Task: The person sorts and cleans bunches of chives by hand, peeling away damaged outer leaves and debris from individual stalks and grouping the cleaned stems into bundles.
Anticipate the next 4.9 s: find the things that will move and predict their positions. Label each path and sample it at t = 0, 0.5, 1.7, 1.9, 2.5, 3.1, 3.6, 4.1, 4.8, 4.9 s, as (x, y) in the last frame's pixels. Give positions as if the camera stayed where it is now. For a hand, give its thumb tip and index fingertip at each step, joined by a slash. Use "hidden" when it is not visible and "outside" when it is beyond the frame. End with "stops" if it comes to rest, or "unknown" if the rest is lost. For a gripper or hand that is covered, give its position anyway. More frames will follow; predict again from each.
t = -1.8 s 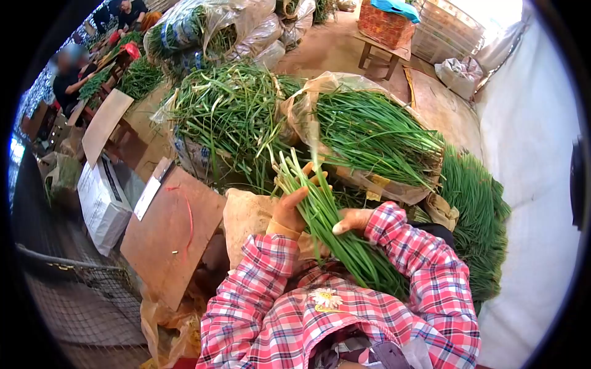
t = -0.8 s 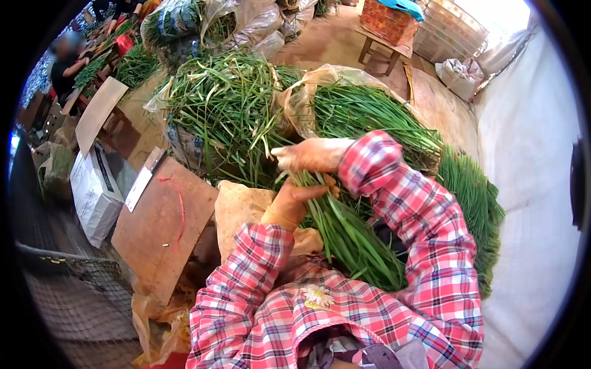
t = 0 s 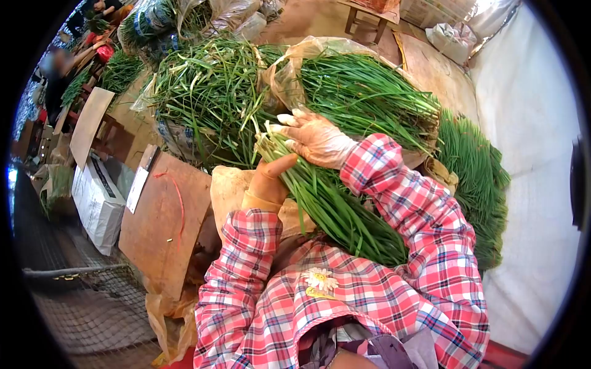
slim bunch of green chives: (321, 196) (305, 191) (223, 134) (217, 135) (222, 135) (216, 140) (210, 131) (225, 117) (229, 105) (226, 103)
left hand: (292, 156)/(292, 141) (271, 151)/(271, 141) (109, 110)/(105, 104) (82, 124)/(84, 118) (104, 115)/(107, 105) (114, 118)/(116, 111) (106, 122)/(108, 115) (139, 99)/(145, 94) (137, 95)/(140, 89) (128, 95)/(132, 91)
right hand: (287, 142)/(273, 126) (286, 120)/(281, 117) (309, 155)/(295, 140) (353, 196)/(346, 184) (310, 159)/(308, 138) (338, 136)/(335, 134) (326, 151)/(320, 145) (309, 138)/(298, 129) (339, 166)/(337, 164) (340, 157)/(338, 155)

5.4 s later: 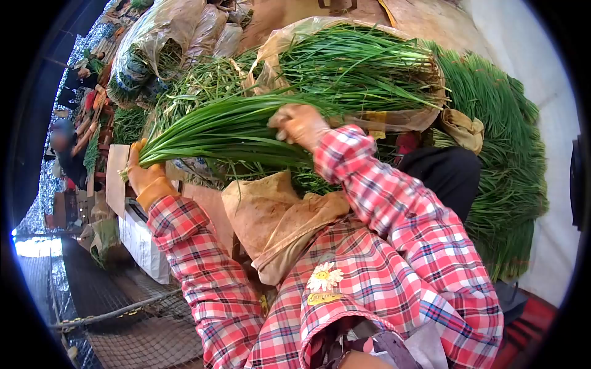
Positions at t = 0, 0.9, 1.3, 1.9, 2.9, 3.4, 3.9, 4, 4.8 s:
slim bunch of green chives: (222, 131) (208, 130) (213, 137) (255, 122) (236, 179) (248, 218) (252, 222) (250, 218) (251, 215)
left hand: (132, 150)/(135, 143) (121, 169)/(125, 161) (128, 160)/(131, 153) (268, 191)/(273, 180) (249, 243)/(253, 225) (252, 279)/(252, 269) (255, 278)/(256, 267) (255, 278)/(255, 267) (251, 272)/(250, 257)
right hand: (278, 118)/(279, 121) (338, 141)/(336, 140) (255, 128)/(252, 125) (294, 131)/(244, 157) (238, 185)/(232, 181) (326, 130)/(324, 126) (275, 186)/(271, 169) (275, 190)/(276, 181) (285, 180)/(290, 179)

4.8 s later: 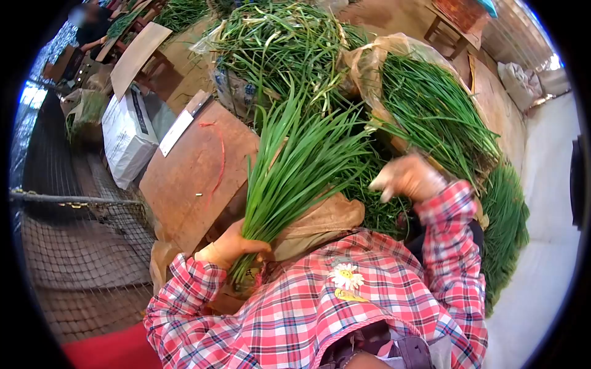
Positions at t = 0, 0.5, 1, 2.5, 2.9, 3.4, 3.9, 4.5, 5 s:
slim bunch of green chives: (286, 180) (379, 128) (401, 123) (199, 170) (195, 178) (200, 165) stops
thick bunch of green chives: hidden hidden hidden hidden hidden hidden hidden (450, 114) (494, 92)
left hand: (272, 246)/(274, 228) (385, 203)/(358, 144) (338, 120)/(334, 108) (232, 185)/(219, 170) (233, 181)/(219, 166) (227, 203)/(218, 187) (403, 143)/(410, 130) (409, 167)/(413, 155) (423, 173)/(425, 165)
right hand: (379, 180)/(374, 178) (370, 149)/(365, 139) (401, 173)/(395, 155) (216, 147)/(198, 142) (211, 156)/(181, 147) (352, 103)/(347, 65) (468, 146)/(487, 113) (474, 149)/(484, 120) (500, 146)/(498, 138)

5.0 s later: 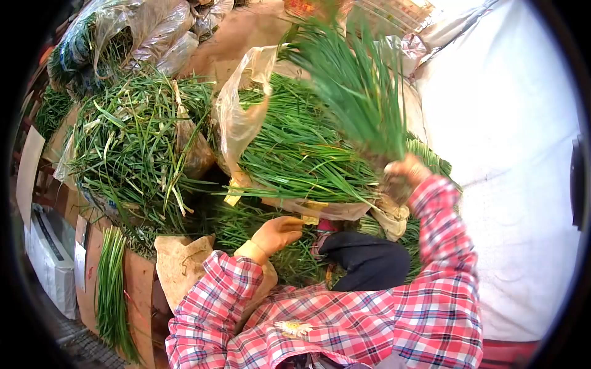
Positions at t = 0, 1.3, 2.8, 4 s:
thick bunch of green chives: (362, 101) (225, 251) (152, 246) (152, 308)
left hand: (301, 236)/(302, 221) (179, 286)/(200, 238) (83, 217)/(94, 204) unknown
right hand: (385, 168)/(382, 150) (322, 305)/(286, 271) (261, 205)/(254, 192) (285, 298)/(245, 304)

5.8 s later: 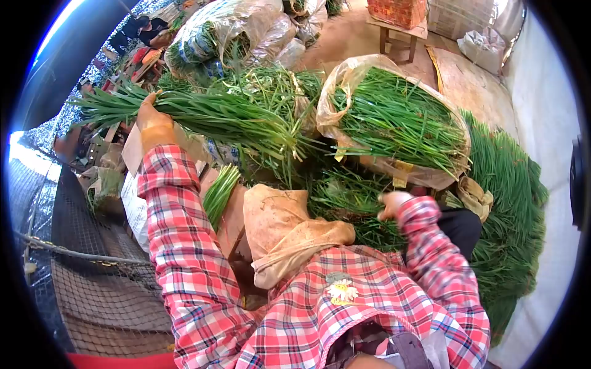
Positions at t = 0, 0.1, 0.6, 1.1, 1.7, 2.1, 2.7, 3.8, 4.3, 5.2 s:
thick bunch of green chives: (205, 115) (203, 111) (262, 180) (308, 164) (279, 170) (278, 188) (264, 211) (258, 216) (264, 213) (267, 212)
left hand: (150, 93)/(155, 90) (150, 89)/(154, 86) (257, 190)/(252, 177) (250, 207)/(218, 158) (289, 219)/(284, 197) (273, 241)/(269, 219) (262, 256)/(259, 234) (257, 265)/(259, 242) (265, 264)/(266, 243) (264, 261)/(259, 239)
right hand: (385, 200)/(384, 184) (353, 206)/(349, 196) (339, 140)/(302, 137) (318, 130)/(308, 124) (371, 103)/(382, 86) (321, 161)/(315, 154) (403, 110)/(399, 109) (354, 145)/(353, 132) (318, 171)/(315, 167) (351, 141)/(354, 130)

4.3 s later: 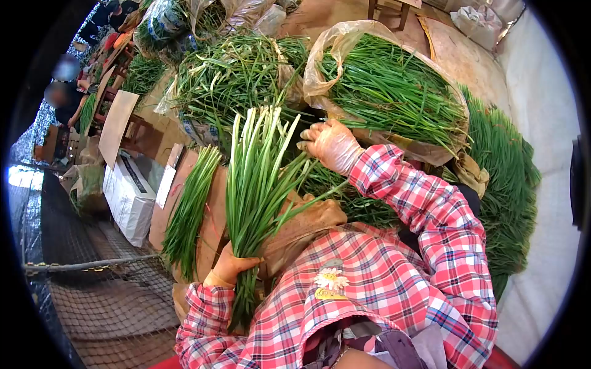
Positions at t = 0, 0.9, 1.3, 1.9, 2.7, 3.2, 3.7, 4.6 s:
thick bunch of green chives: (253, 203) (256, 200) (266, 198) (263, 200) (255, 201) (255, 199) (271, 200) (260, 200)
left hand: (260, 260)/(259, 235) (258, 255)/(250, 231) (258, 254)/(245, 229) (242, 244)/(233, 220) (248, 253)/(235, 227) (261, 257)/(257, 231) (275, 260)/(275, 241) (269, 251)/(271, 249)
right hand: (312, 150)/(308, 145) (350, 117)/(352, 104) (313, 121)/(310, 122) (289, 162)/(289, 105) (362, 126)/(358, 111) (373, 138)/(364, 141) (347, 133)/(340, 135) (357, 131)/(340, 132)

